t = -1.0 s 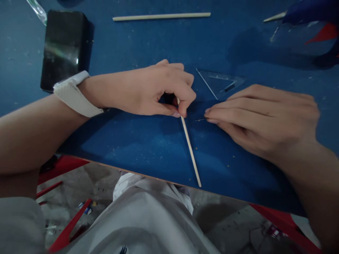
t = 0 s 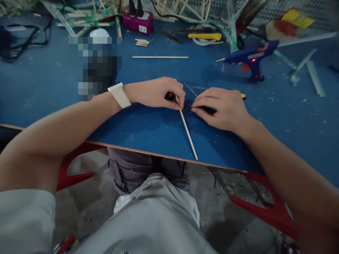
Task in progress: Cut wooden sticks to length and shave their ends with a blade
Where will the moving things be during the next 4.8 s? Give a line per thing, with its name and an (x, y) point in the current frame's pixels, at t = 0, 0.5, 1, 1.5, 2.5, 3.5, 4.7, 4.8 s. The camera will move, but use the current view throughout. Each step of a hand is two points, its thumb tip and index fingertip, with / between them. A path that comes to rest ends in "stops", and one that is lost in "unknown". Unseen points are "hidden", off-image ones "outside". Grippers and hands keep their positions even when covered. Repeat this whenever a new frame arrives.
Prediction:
long wooden stick: (186, 128) (185, 132) (187, 136) stops
yellow utility knife: (243, 96) (238, 93) (243, 93) (242, 95) (244, 97) (243, 97) (246, 102) (247, 103)
left hand: (180, 111)/(179, 114) (181, 112)/(179, 115) (181, 113)/(178, 118) (181, 113)/(179, 117) (186, 112)/(177, 119) (186, 112)/(179, 119) (186, 115)/(179, 120) (186, 115)/(178, 119)
right hand: (191, 108)/(188, 110) (188, 109)/(185, 110) (193, 110)/(190, 113) (192, 111)/(188, 115) (194, 113)/(191, 117) (193, 112)/(192, 116) (192, 117)/(189, 120) (192, 117)/(190, 121)

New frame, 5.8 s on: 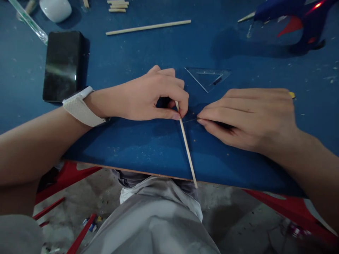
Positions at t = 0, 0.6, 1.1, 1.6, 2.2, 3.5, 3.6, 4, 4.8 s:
yellow utility knife: (292, 95) (287, 101) (287, 99) (287, 99) (282, 102) (286, 97) stops
right hand: (199, 116)/(197, 121) (198, 115)/(190, 119) (195, 117)/(187, 118) (194, 118)/(187, 118) (193, 114)/(190, 120) (200, 117)/(188, 118) (200, 118)/(189, 119) (200, 116)/(188, 118) (195, 119)/(189, 123)

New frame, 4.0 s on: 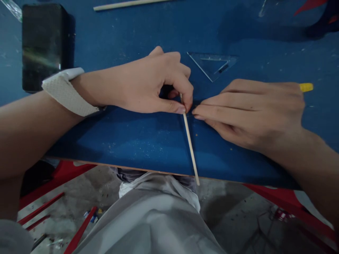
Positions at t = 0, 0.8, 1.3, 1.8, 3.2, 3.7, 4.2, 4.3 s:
yellow utility knife: (306, 87) (305, 86) (311, 87) (308, 88) (307, 84) (307, 87) (297, 95) (301, 93)
right hand: (202, 109)/(190, 110) (197, 111)/(190, 117) (199, 110)/(192, 114) (198, 109)/(188, 113) (197, 110)/(188, 114) (195, 110)/(187, 113) (192, 111)/(184, 114) (192, 111)/(184, 113)

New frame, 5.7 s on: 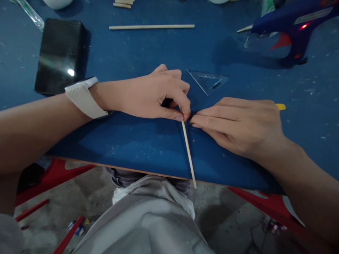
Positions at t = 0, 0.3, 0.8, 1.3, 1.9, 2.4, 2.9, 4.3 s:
yellow utility knife: (280, 107) (280, 106) (287, 105) (281, 108) (280, 107) (281, 105) (280, 105) (277, 103)

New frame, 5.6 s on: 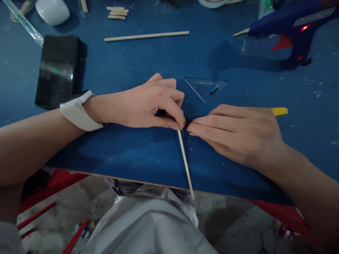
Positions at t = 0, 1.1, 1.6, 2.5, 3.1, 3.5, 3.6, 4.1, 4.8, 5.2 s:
yellow utility knife: (280, 111) (278, 113) (278, 113) (280, 113) (275, 115) (277, 115) (276, 115) (277, 114) (289, 116) (278, 118)
left hand: (185, 124)/(176, 133) (183, 125)/(175, 133) (181, 125)/(175, 134) (183, 128)/(174, 134) (185, 127)/(174, 133) (184, 129)/(174, 134) (184, 128)/(175, 134) (183, 129)/(177, 134) (185, 129)/(176, 133) (184, 131)/(175, 135)
right hand: (196, 126)/(183, 128) (194, 127)/(185, 131) (191, 126)/(185, 129) (195, 127)/(186, 129) (193, 128)/(182, 131) (191, 128)/(183, 131) (190, 127)/(184, 131) (191, 127)/(183, 135) (192, 126)/(190, 134) (187, 128)/(185, 133)

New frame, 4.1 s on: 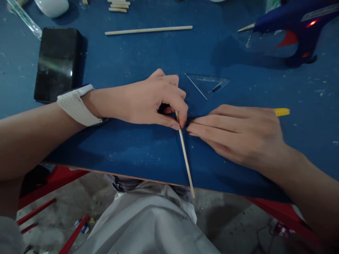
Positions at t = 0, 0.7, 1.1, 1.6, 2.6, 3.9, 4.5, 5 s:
yellow utility knife: (282, 112) (294, 114) (283, 116) (291, 112) (288, 114) (283, 115) (282, 119) (284, 115)

